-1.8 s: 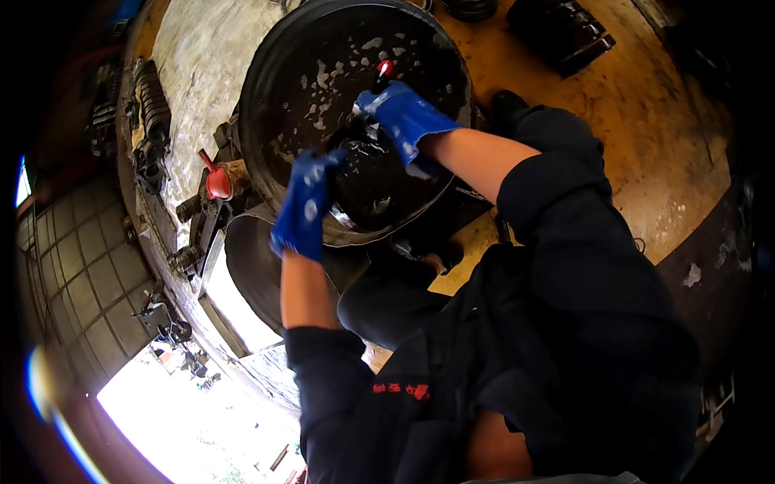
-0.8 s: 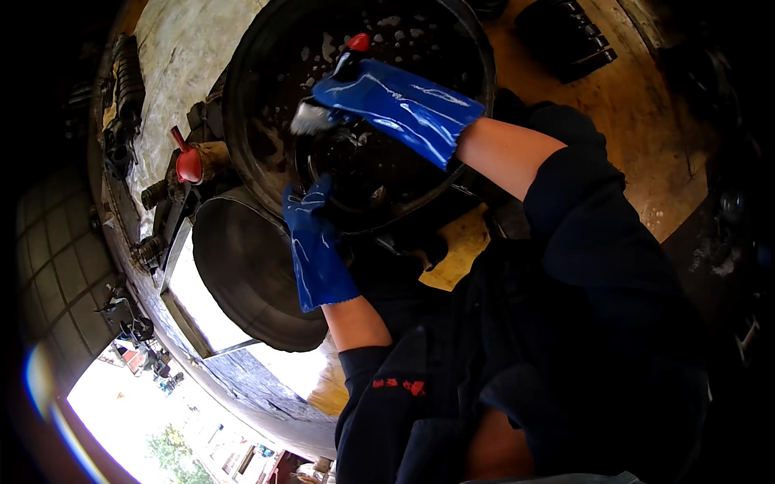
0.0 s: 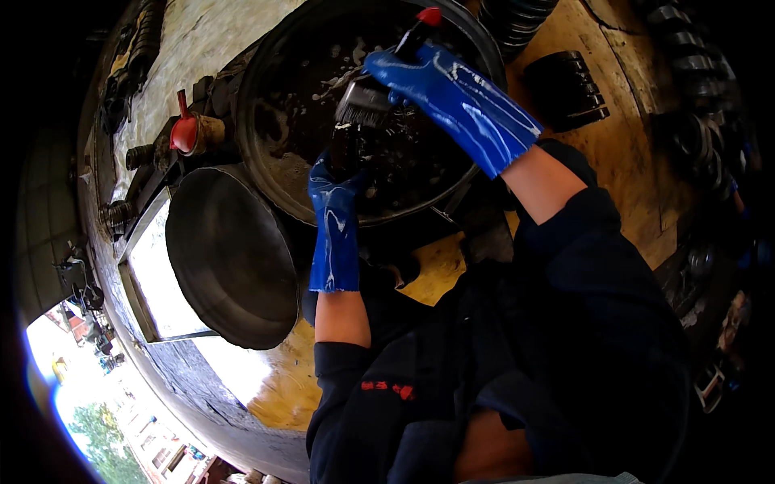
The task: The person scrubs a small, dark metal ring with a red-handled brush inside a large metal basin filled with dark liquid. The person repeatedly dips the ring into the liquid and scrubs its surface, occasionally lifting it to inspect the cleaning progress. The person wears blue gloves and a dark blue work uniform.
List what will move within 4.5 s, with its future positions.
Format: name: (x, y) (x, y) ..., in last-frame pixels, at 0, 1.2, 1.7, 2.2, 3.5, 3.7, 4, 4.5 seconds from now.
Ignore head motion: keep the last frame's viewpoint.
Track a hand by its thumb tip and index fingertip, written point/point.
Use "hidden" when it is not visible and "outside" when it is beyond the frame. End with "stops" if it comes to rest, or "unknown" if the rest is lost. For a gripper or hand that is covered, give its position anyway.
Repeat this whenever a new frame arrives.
red-handled brush: (387, 68) (390, 70) (367, 81) (394, 91) (402, 87) (404, 90) (372, 80) (366, 85)
dark metal ring: (349, 148) (351, 141) (352, 149) (340, 162) (374, 147) (364, 148) (354, 149) (347, 150)
left hand: (371, 167)/(353, 145) (344, 156)/(326, 142) (339, 154)/(321, 142) (338, 123)/(331, 106) (367, 166)/(349, 148) (351, 162)/(340, 148) (340, 166)/(331, 151) (341, 163)/(333, 150)
right hand: (371, 71)/(383, 88) (376, 76)/(389, 89) (359, 84)/(361, 98) (388, 87)/(387, 103) (391, 87)/(394, 89) (392, 90)/(393, 97) (361, 90)/(364, 104) (354, 97)/(359, 106)

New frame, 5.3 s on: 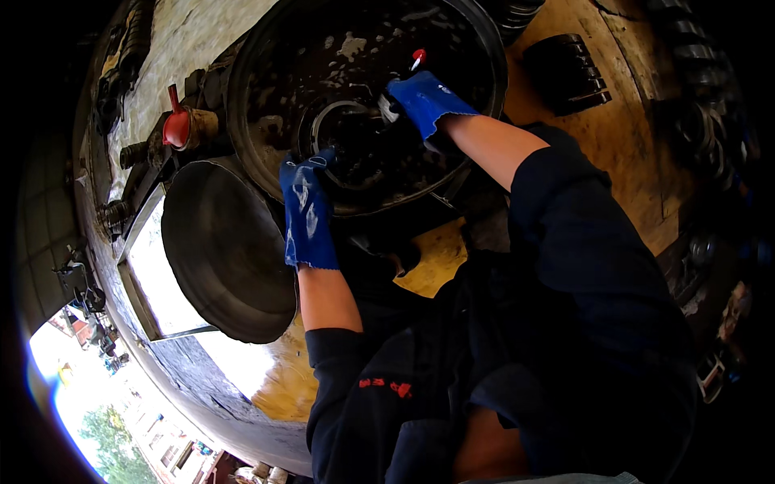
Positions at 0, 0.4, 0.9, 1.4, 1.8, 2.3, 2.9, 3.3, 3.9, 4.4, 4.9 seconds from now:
red-handled brush: (401, 90) (360, 133) (378, 143) (315, 140) (386, 79) (376, 68) (360, 176) (400, 183) (387, 79) (406, 131) (439, 104)
left hand: (329, 150)/(320, 142) (326, 149)/(317, 142) (317, 135)/(316, 130) (278, 144)/(309, 132) (279, 142)/(304, 135) (284, 137)/(303, 127) (280, 145)/(300, 134) (286, 151)/(302, 143) (293, 135)/(305, 130) (290, 133)/(307, 121) (340, 131)/(339, 123)
right hand: (384, 90)/(387, 100) (359, 136)/(335, 127) (365, 152)/(375, 151) (309, 148)/(297, 145) (375, 81)/(380, 94) (361, 77)/(365, 82) (346, 184)/(335, 174) (394, 189)/(380, 183) (373, 81)/(376, 86) (386, 141)/(393, 152) (433, 95)/(441, 100)

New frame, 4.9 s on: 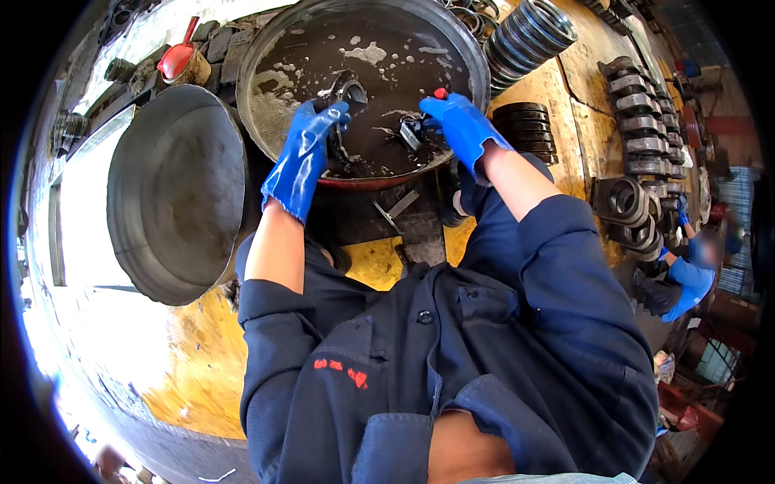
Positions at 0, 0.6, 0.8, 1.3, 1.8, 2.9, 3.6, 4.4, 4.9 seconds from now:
red-handled brush: (423, 119) (440, 114) (447, 112) (460, 108) (460, 108) (460, 108) hidden hidden hidden
dark metal ring: (340, 119) (348, 115) (353, 111) (348, 104) (379, 103) (410, 115) (418, 112) (406, 117) (408, 117)
left hand: (344, 103)/(340, 101) (354, 94)/(352, 105) (358, 86)/(354, 96) (339, 85)/(354, 98) (356, 86)/(363, 100) (320, 138)/(313, 142) (320, 136)/(317, 135) (323, 145)/(316, 149) (324, 144)/(318, 147)
right hand: (426, 104)/(428, 114) (369, 153)/(375, 130) (349, 153)/(354, 147) (343, 125)/(342, 109) (398, 119)/(379, 116) (438, 118)/(421, 123) (438, 117)/(420, 112) stops

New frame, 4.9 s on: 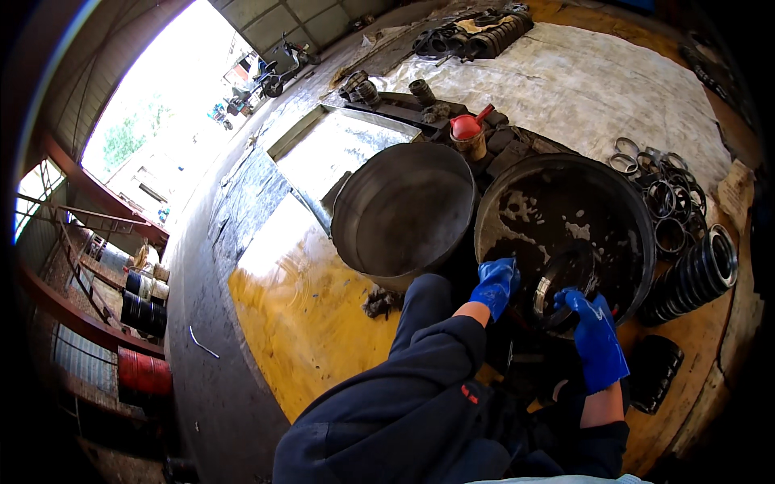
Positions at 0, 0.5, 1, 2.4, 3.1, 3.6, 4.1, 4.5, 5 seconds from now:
dark metal ring: (564, 286) (563, 284) (564, 281) (562, 281) (562, 281) (570, 279) (572, 271) (574, 262) (579, 263)
left hand: (516, 270)/(511, 269) (514, 271)/(511, 270) (512, 273)/(509, 275) (512, 272)/(509, 275) (513, 273)/(510, 273) (500, 259)/(498, 261) (512, 269)/(511, 268) (510, 272)/(516, 268) (501, 250)/(508, 251)
right hand: (578, 298)/(574, 290) (571, 296)/(568, 286) (569, 292)/(563, 285) (567, 292)/(563, 286) (569, 290)/(564, 283) (563, 285)/(557, 286) (555, 282)/(551, 290) (560, 286)/(557, 291) (563, 294)/(560, 296)

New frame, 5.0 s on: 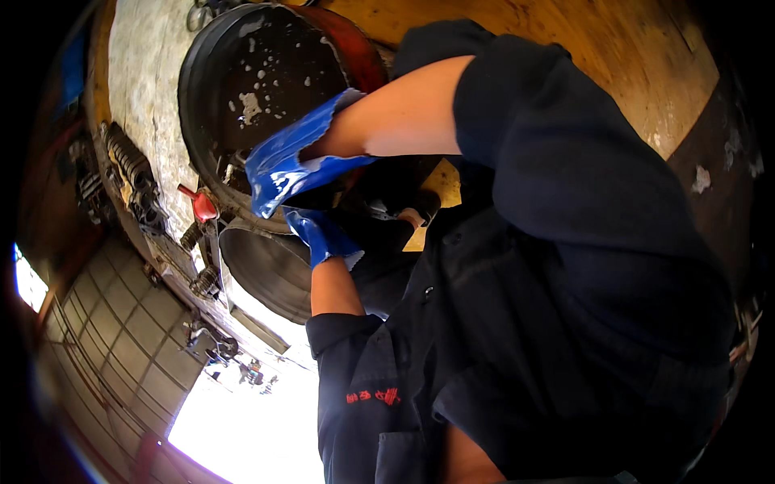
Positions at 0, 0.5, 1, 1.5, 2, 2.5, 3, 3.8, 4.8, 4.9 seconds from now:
dark metal ring: (247, 169) (271, 193) (261, 203) (287, 224) (275, 193) stops
left hand: (288, 204)/(292, 186) (311, 168)/(307, 166) (315, 168)/(319, 169) (324, 169)/(327, 169) (325, 171)/(326, 166) (327, 167)/(324, 163) (322, 161)/(322, 160) (321, 169)/(322, 165) stops
right hand: (288, 181)/(298, 171) (271, 201)/(280, 178) (266, 203)/(267, 191) (275, 209)/(279, 196) (281, 189)/(281, 175) (275, 185)/(280, 171) stops

